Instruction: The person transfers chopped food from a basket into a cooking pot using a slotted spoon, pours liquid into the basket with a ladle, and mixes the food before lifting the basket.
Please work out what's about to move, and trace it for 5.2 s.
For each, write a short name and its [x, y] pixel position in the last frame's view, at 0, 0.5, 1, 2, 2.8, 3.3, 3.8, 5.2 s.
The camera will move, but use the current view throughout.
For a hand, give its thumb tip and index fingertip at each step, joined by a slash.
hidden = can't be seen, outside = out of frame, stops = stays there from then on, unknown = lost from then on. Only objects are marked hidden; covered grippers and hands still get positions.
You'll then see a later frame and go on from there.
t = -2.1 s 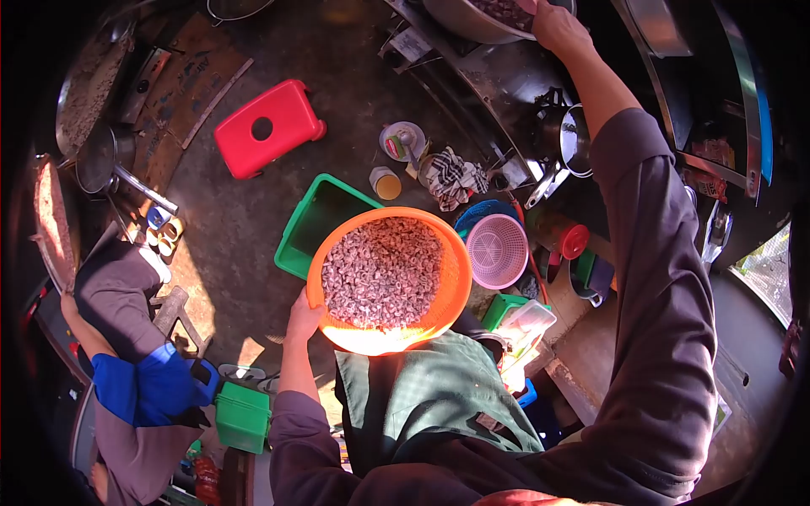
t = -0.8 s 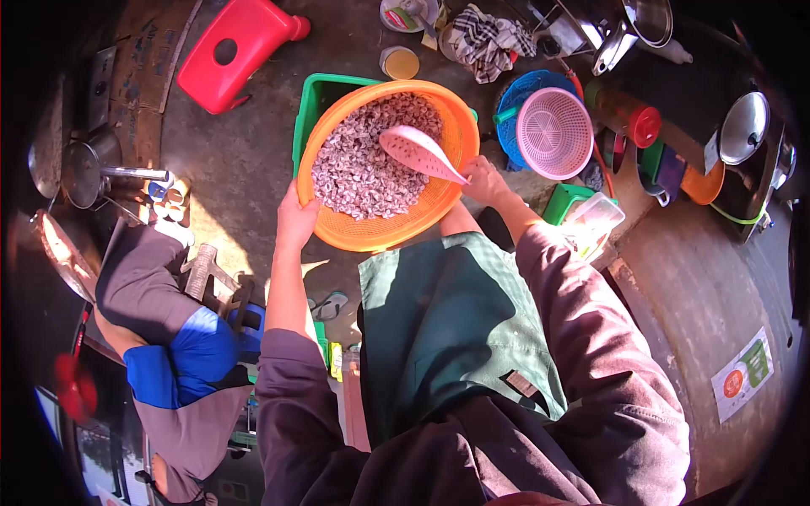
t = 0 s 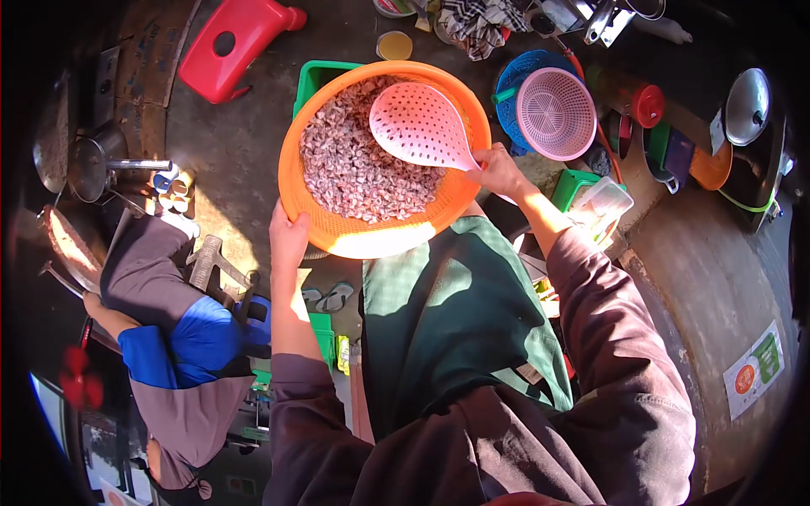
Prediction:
orange plastic basket of chopped food: [385, 159] [379, 194] [375, 193] [352, 203] [349, 203] [343, 209] [340, 209] [359, 221]
pink slotted spoon: [425, 130] [410, 157] [400, 152] [357, 167] [353, 165] [336, 173] [343, 195] [427, 173]
left hand: [303, 212]/[295, 189] [313, 264]/[302, 245] [313, 259]/[306, 249] [311, 265]/[306, 262] [311, 264]/[307, 258] [315, 267]/[312, 258] [318, 270]/[316, 262] [283, 285]/[271, 261]
right hand: [471, 175]/[466, 160] [478, 194]/[472, 180] [466, 188]/[461, 174] [421, 185]/[414, 171] [417, 180]/[411, 170] [400, 182]/[366, 156] [397, 216]/[383, 188] [474, 237]/[467, 215]

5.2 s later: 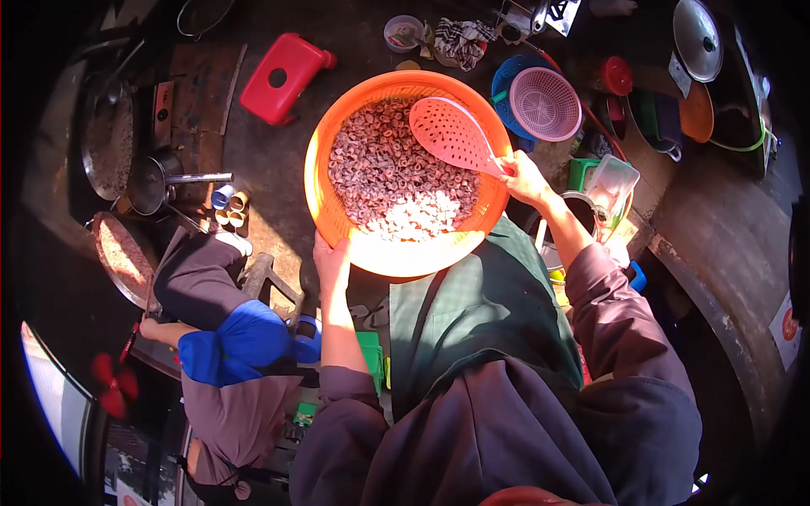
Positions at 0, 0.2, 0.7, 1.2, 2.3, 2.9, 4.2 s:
orange plastic basket of chopped food: [409, 173] [414, 177] [428, 171] [428, 176] [424, 168] [422, 172] [370, 174]
pink slotted spoon: [454, 135] [467, 135] [471, 130] [472, 135] [461, 121] [468, 135] [504, 130]
left hand: [346, 237]/[335, 218] [342, 247]/[331, 223] [359, 242]/[331, 215] [358, 248]/[337, 232] [358, 238]/[344, 223] [349, 231]/[340, 217] [236, 273]/[234, 243]
right hand: [499, 179]/[490, 164] [513, 185]/[504, 167] [516, 170]/[507, 160] [511, 175]/[506, 165] [509, 161]/[498, 147] [508, 183]/[504, 167] [528, 213]/[529, 214]

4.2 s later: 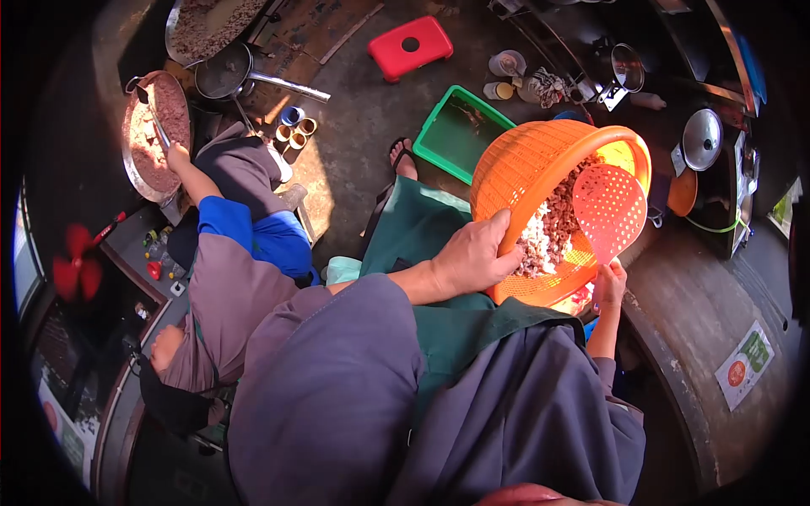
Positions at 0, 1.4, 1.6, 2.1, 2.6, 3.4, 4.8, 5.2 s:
orange plastic basket of chopped food: [559, 213] [559, 216] [558, 216] [574, 227] [566, 220] [595, 246] [596, 270] [597, 267]
pink slotted spoon: [609, 213] [593, 201] [590, 198] [603, 213] [588, 214] [594, 272] [597, 283] [598, 278]
left hand: [517, 252]/[508, 226] [511, 234]/[509, 218] [511, 234]/[514, 216] [521, 228]/[527, 209] [540, 222]/[540, 208] [618, 244]/[614, 219] [612, 285]/[610, 255] [610, 275]/[609, 247]
right hand: [601, 263]/[601, 264] [596, 249]/[593, 242] [592, 248]/[593, 239] [597, 259]/[598, 249] [582, 261]/[584, 254] [569, 309]/[570, 298] [575, 316]/[573, 309] [576, 314]/[575, 307]

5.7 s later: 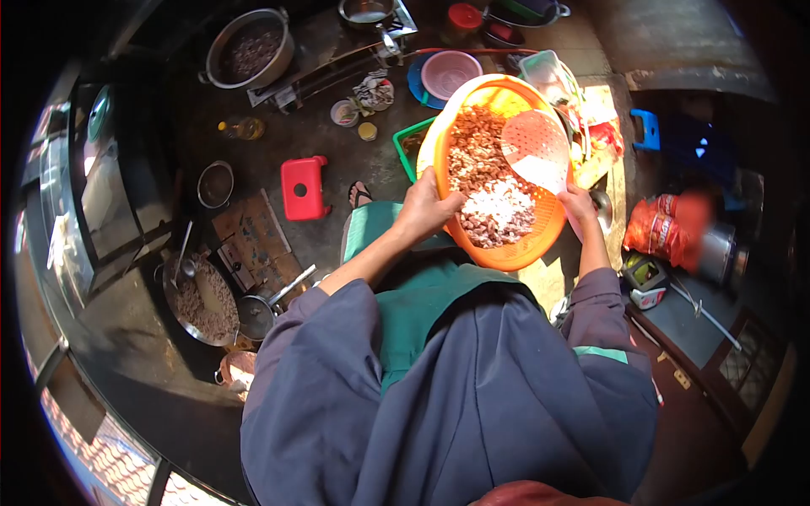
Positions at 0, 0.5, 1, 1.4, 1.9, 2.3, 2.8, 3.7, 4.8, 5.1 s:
orange plastic basket of chopped food: [497, 172] [495, 170] [483, 165] [489, 163] [481, 164] [478, 157] [461, 154] [457, 134] [495, 134] [495, 139]
pink slotted spoon: [537, 152] [544, 145] [570, 133] [605, 142] [577, 159] [568, 141] [551, 118] [576, 136] [558, 85] [557, 82]
left hand: [458, 193]/[445, 181] [437, 185]/[432, 173] [402, 182]/[397, 174] [403, 187]/[401, 174] [399, 185]/[393, 176] [396, 174]/[389, 170] [387, 166]/[379, 163] [371, 126]/[382, 118] [443, 165]/[431, 162] [450, 171]/[437, 167]
right hand: [561, 195]/[559, 190] [565, 192]/[561, 184] [567, 183]/[574, 168] [582, 179]/[583, 171] [560, 195]/[562, 191] [558, 183]/[563, 176] [551, 169]/[556, 157] [555, 183]/[561, 180] [569, 130]/[567, 121] [571, 130]/[567, 121]

